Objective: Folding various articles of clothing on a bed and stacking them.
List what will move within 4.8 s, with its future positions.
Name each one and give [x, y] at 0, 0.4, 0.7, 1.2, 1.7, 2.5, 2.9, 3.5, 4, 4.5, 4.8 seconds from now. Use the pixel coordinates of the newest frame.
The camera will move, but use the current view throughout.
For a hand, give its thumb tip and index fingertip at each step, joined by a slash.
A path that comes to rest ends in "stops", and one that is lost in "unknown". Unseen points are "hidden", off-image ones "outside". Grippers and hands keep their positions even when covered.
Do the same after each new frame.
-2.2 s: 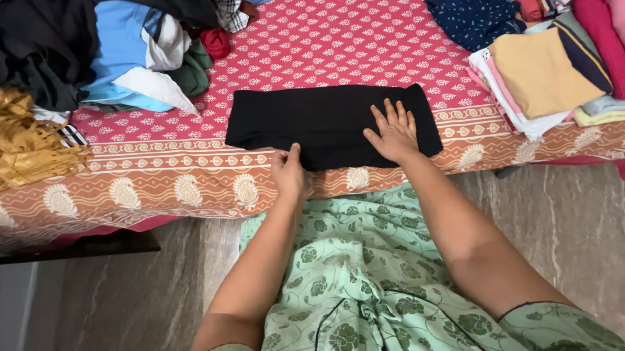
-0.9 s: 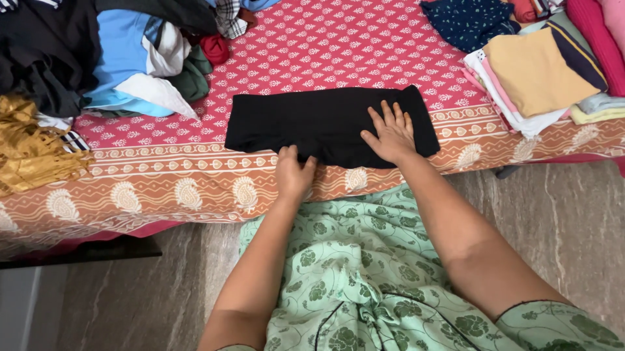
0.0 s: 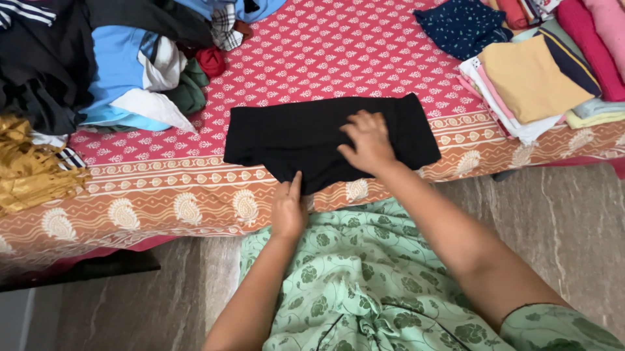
black garment: [330, 139] [331, 140] [332, 135] [333, 134] [337, 131] [331, 132] [303, 132] [307, 135] [302, 135] [329, 134] [336, 130]
left hand: [301, 197]/[299, 172] [307, 195]/[306, 182] [303, 156]/[302, 150] [310, 152]/[311, 142] [313, 151]/[306, 155] [339, 174]/[342, 146] [358, 194]/[343, 170] [361, 198]/[349, 164] [325, 135]/[297, 131] [388, 110]/[381, 100] [238, 126]/[204, 127]
right hand: [341, 148]/[344, 128] [329, 156]/[321, 143] [324, 123]/[327, 119] [324, 121]/[327, 115] [366, 164]/[364, 134] [413, 130]/[409, 124] [319, 145]/[330, 120] [362, 126]/[363, 137] [351, 135]/[369, 129] [442, 118]/[407, 108] [447, 119]/[427, 123]

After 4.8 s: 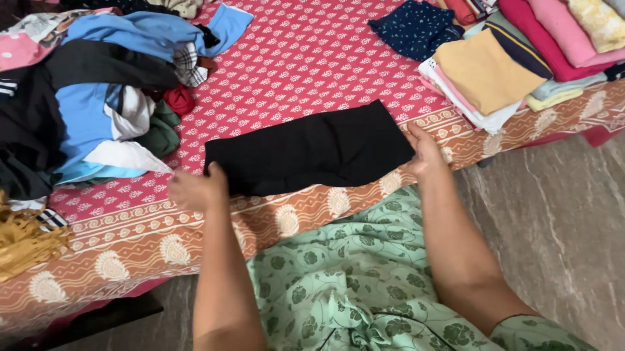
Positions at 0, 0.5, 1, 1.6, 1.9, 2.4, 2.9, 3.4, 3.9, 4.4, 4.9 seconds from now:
black garment: [309, 150] [309, 153] [310, 155] [320, 151] [338, 148] [340, 147] [337, 151] [337, 149] [344, 150] [339, 144] [340, 144]
left hand: [211, 164]/[177, 173] [226, 179]/[218, 182] [223, 180]/[205, 190] [251, 150]/[235, 144] [322, 164]/[317, 151] [325, 182]/[327, 166] [286, 188]/[283, 176] [298, 199]/[294, 182] [298, 199]/[291, 181] [326, 181]/[327, 166] [327, 176]/[332, 159]
right hand: [414, 120]/[396, 126] [301, 173]/[299, 150] [366, 146]/[365, 128] [336, 160]/[345, 133] [336, 160]/[345, 133] [328, 145]/[328, 136] [317, 148]/[309, 125] [270, 125]/[276, 107] [278, 116]/[283, 113] [311, 109]/[315, 106] [317, 118]/[326, 111]

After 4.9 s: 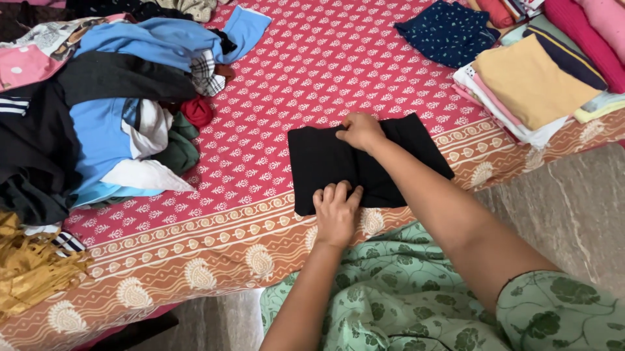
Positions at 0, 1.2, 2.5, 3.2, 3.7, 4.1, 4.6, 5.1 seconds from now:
black garment: [365, 166] [398, 158] [400, 160] [399, 165] [403, 163] [400, 155] [390, 161] [409, 155]
left hand: [354, 202]/[360, 185] [392, 166]/[379, 149] [427, 192]/[386, 154] [389, 213]/[383, 207] [403, 216]/[392, 201] [416, 219]/[418, 210] [373, 164]/[362, 164] [388, 145]/[398, 142]
right hand: [338, 135]/[348, 127] [410, 146]/[378, 149] [398, 137]/[407, 114] [353, 126]/[356, 120] [402, 121]/[407, 112] [425, 158]/[435, 153] [418, 156]/[428, 160] [442, 154]/[430, 157]

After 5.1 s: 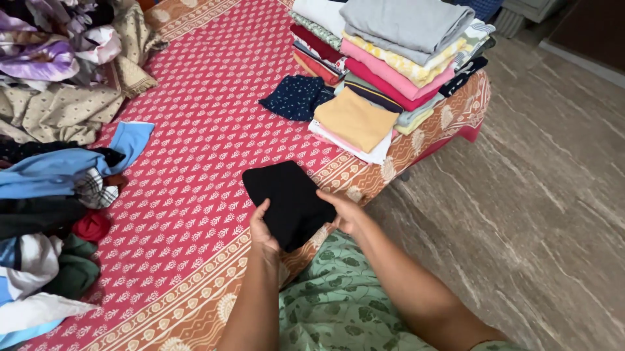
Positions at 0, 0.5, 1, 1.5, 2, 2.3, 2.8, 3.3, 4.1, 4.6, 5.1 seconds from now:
black garment: [289, 203] [309, 163] [329, 55] outside outside outside outside stops
left hand: [268, 200]/[281, 194] [305, 191]/[312, 174] [294, 67]/[297, 65] outside outside [335, 26]/[314, 15] [287, 146]/[289, 142] [218, 203]/[218, 199] [244, 183]/[237, 177] [90, 267]/[40, 270] outside
right hand: [317, 193]/[315, 198] [361, 167]/[333, 166] [357, 60]/[355, 53] outside outside outside [363, 46]/[366, 38] [393, 46]/[409, 25] [307, 119]/[310, 102] [211, 290]/[210, 236] [211, 290]/[207, 228]

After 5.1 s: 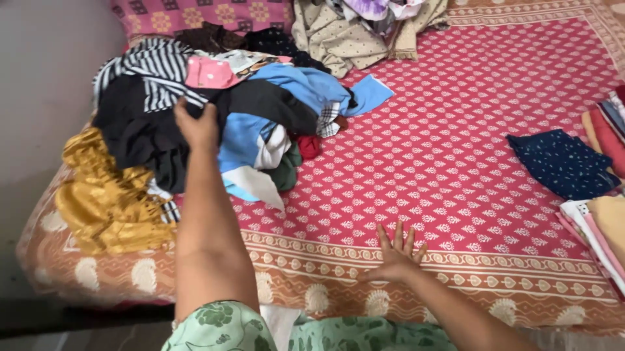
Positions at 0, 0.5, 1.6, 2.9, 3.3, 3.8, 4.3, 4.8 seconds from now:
black and white striped garment: [154, 70] [152, 67] [243, 169] [399, 220] [449, 281] [403, 251] [452, 273] [382, 230]
left hand: [208, 105]/[177, 94] [178, 77]/[184, 87] [403, 283]/[399, 255] [610, 322]/[585, 285] outside [463, 206]/[466, 212] [430, 249]/[428, 250] [353, 230]/[332, 218]
right hand: [359, 282]/[382, 223] [355, 277]/[379, 217] [591, 250]/[550, 242] [482, 241]/[466, 206] [565, 250]/[575, 215] [464, 263]/[499, 234] [574, 255]/[564, 231] [454, 242]/[454, 227]

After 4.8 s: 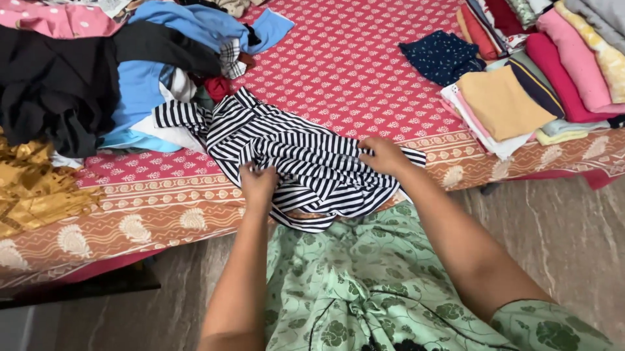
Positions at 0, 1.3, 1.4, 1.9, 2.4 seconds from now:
black and white striped garment: [298, 161] [311, 171] [311, 169] [299, 149] [296, 154]
left hand: [272, 168]/[253, 162] [263, 153]/[260, 142] [258, 144]/[259, 127] [219, 62]/[222, 47] [319, 91]/[306, 79]
right hand: [361, 158]/[361, 146] [389, 167]/[384, 156] [392, 163]/[393, 153] [395, 161]/[317, 151] [343, 93]/[338, 41]

